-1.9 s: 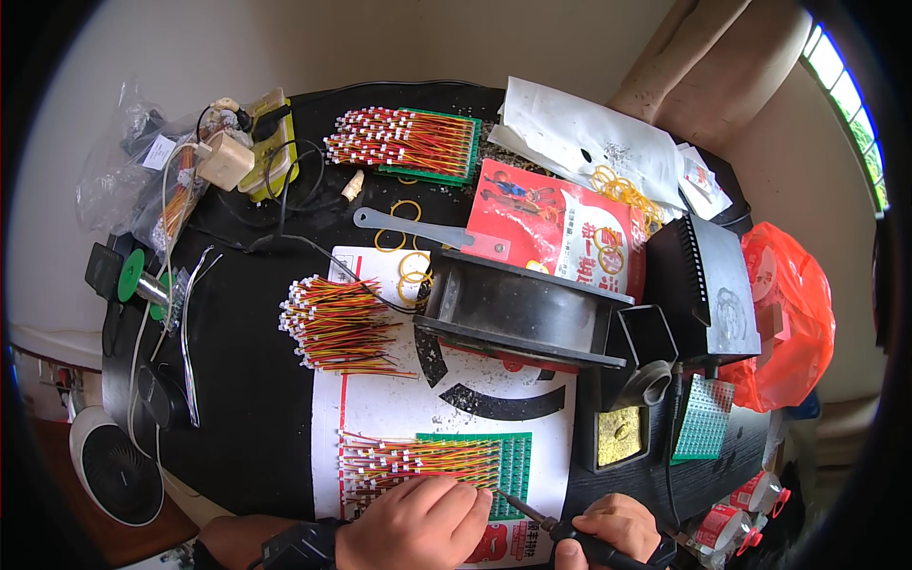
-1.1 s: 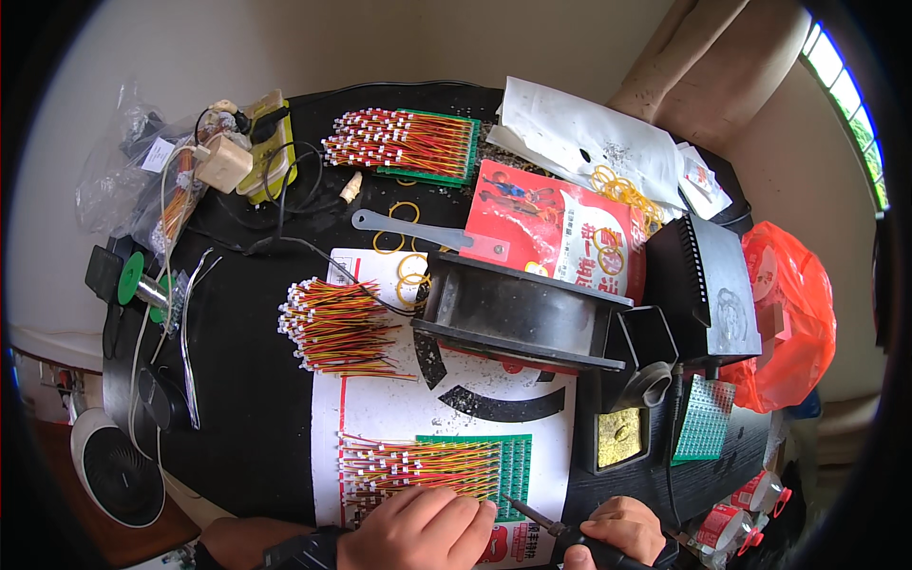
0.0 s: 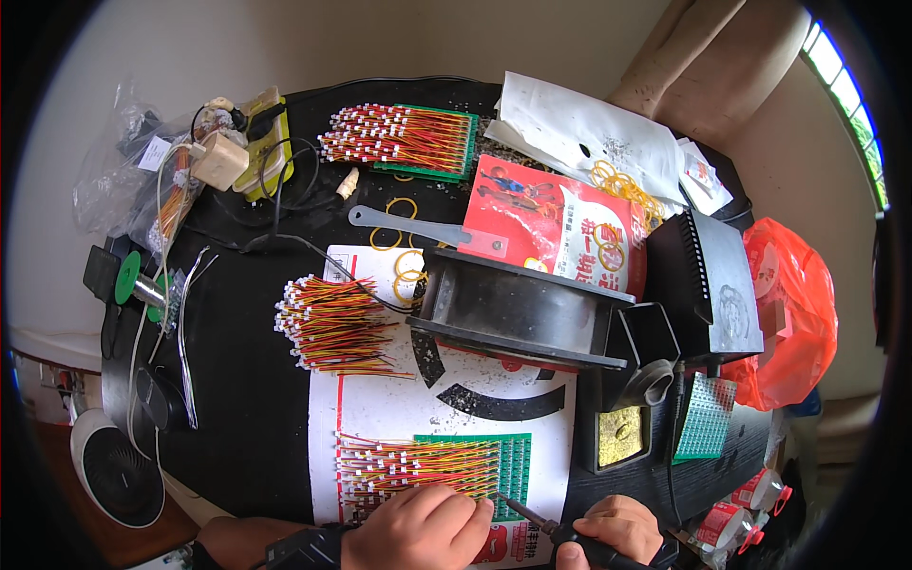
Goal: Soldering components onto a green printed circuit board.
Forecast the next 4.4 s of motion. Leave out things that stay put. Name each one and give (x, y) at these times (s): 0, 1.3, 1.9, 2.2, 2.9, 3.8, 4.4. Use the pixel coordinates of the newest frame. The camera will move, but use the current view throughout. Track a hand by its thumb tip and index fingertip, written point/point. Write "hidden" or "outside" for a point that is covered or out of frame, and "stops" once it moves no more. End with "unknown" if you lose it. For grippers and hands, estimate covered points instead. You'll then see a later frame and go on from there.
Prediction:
black soldering iron: (564, 534) (567, 535) (562, 535) (570, 539) (598, 527) (676, 500) (667, 433)
left hand: (473, 523)/(481, 505) (472, 518)/(483, 503) (473, 517)/(482, 500) (473, 518)/(482, 501) (453, 497)/(468, 487) (307, 373)/(308, 371) (302, 373)/(303, 368)
right hand: (569, 536)/(560, 550) (576, 533)/(563, 552) (553, 535)/(579, 519) (576, 538)/(578, 540) (610, 538)/(617, 523) (650, 514)/(666, 499) (648, 467)/(675, 428)

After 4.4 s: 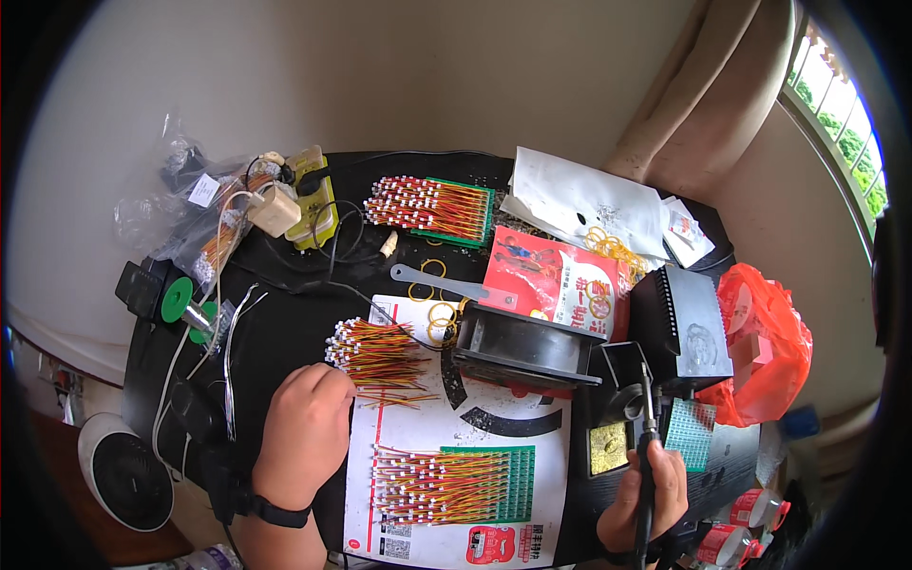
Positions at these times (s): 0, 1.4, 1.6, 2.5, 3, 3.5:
black soldering iron: (648, 445) (593, 521) (587, 525) (578, 532) (578, 533) (569, 534)
left hand: (344, 397)/(347, 393) (475, 509)/(476, 499) (482, 513)/(478, 502) (490, 530)/(505, 511) (485, 524)/(501, 509) (484, 523)/(495, 509)
right hand: (634, 474)/(655, 440) (586, 544)/(605, 509) (588, 549)/(605, 513) (577, 542)/(591, 523) (576, 541)/(590, 522) (570, 539)/(585, 525)

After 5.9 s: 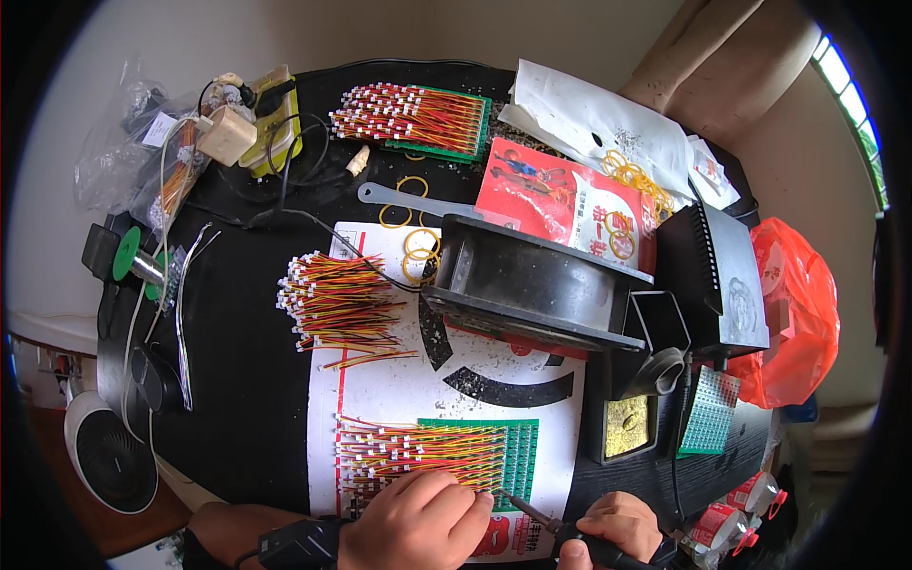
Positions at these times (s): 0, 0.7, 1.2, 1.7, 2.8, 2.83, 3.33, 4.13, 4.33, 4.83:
black soldering iron: (567, 533) (566, 533) (565, 532) (571, 534) (566, 533) (566, 533) (576, 537) (586, 532) stops
red and yellow wire with white connector: hidden hidden hidden hidden hidden hidden hidden (373, 358) (364, 345) (438, 507)
left hand: (479, 507)/(481, 499) (478, 508)/(480, 503) (478, 509)/(481, 501) (476, 509)/(480, 502) (472, 512)/(482, 498) (472, 513)/(482, 499) (471, 511)/(482, 495) (325, 372)/(335, 359) (320, 368)/(334, 357) (453, 505)/(460, 499)
right hand: (566, 539)/(583, 527) (568, 538)/(574, 536) (567, 538)/(571, 537) (572, 541)/(591, 525) (569, 534)/(563, 549) (569, 535)/(563, 548) (581, 542)/(592, 528) (592, 537)/(598, 537) (593, 534)/(598, 533) (585, 539)/(590, 539)

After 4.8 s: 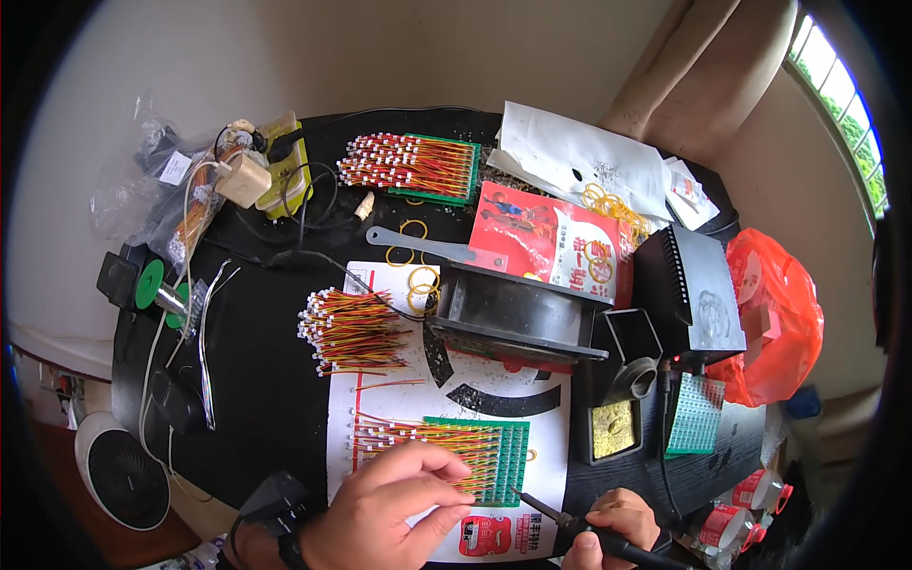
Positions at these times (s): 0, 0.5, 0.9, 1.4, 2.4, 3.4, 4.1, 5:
black soldering iron: (579, 527) (565, 528) (565, 528) (559, 527) (565, 529) (554, 529) (556, 529) (564, 531)
left hand: (458, 503)/(464, 497) (463, 511)/(482, 497) (471, 516)/(481, 502) stops
right hand: (580, 533)/(583, 530) (566, 534)/(583, 518) (567, 533)/(575, 524) (558, 533)/(570, 523) (562, 537)/(581, 519) (551, 535)/(569, 521) (551, 535)/(572, 521) (565, 535)/(581, 520)

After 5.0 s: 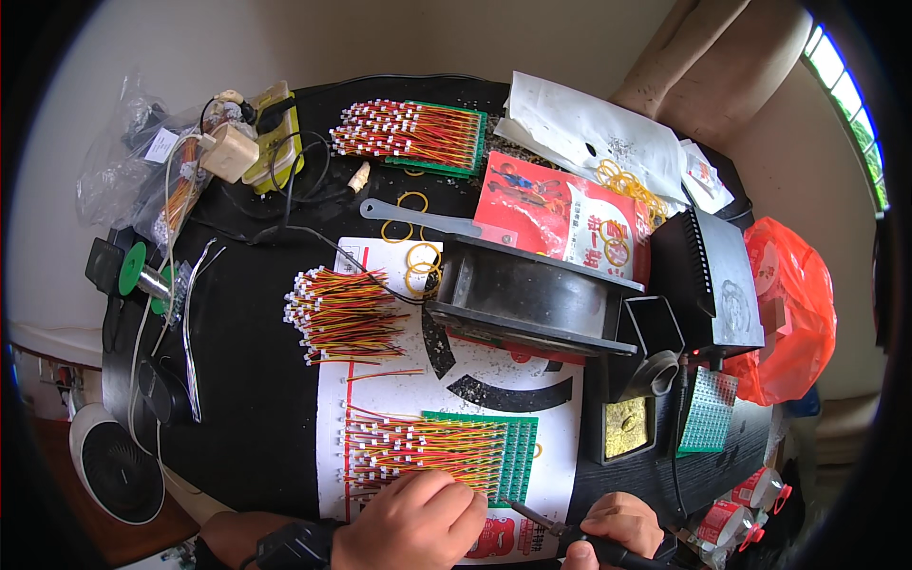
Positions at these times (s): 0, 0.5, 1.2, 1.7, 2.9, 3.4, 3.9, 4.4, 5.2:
red and yellow wire with white connector: hidden hidden (356, 354) (328, 369) hidden hidden hidden hidden hidden
left hand: (467, 516)/(476, 502) (475, 505)/(487, 488) (312, 366)/(316, 359) (306, 400)/(312, 383) (476, 518)/(493, 501) (473, 515)/(482, 499) (473, 515)/(483, 498) (473, 515)/(481, 500) (476, 516)/(477, 506)
right hand: (572, 540)/(591, 524) (588, 543)/(598, 530) (598, 530)/(600, 521) (593, 532)/(599, 517) (575, 538)/(597, 522) (564, 537)/(586, 523) (563, 536)/(582, 523) (571, 541)/(592, 523) (560, 539)/(581, 527)

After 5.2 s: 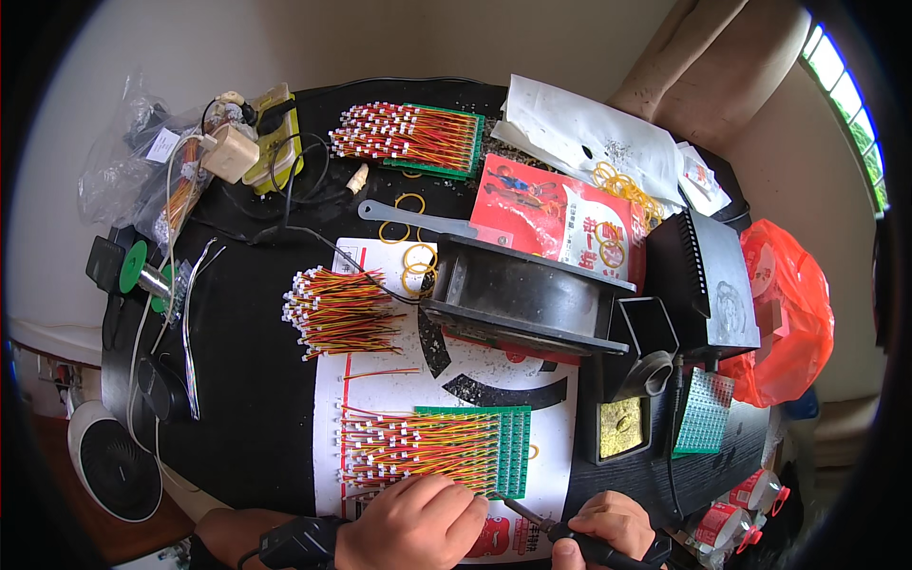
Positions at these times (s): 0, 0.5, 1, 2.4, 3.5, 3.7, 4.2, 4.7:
black soldering iron: (560, 532) (566, 534) (561, 533) (583, 534) (630, 512) (634, 510) (677, 465) (633, 413)
green circuit board with rows of wires: (473, 449) (473, 449) (473, 449) (475, 451) (457, 480) stops
red and yellow wire with white connector: (382, 372) (382, 372) (382, 372) (382, 372) (382, 372) (387, 371) (422, 421) (412, 424)
left hand: (471, 515)/(472, 505) (472, 515)/(473, 504) (472, 514)/(473, 504) (458, 509)/(468, 472) (398, 444)/(380, 420) (348, 392)/(360, 382) (393, 426)/(405, 420) (393, 435)/(400, 427)
right hand: (554, 539)/(575, 526) (564, 540)/(583, 527) (563, 536)/(572, 526) (583, 545)/(600, 524) (630, 530)/(649, 494) (631, 528)/(653, 493) (652, 474)/(684, 469) (585, 441)/(589, 421)

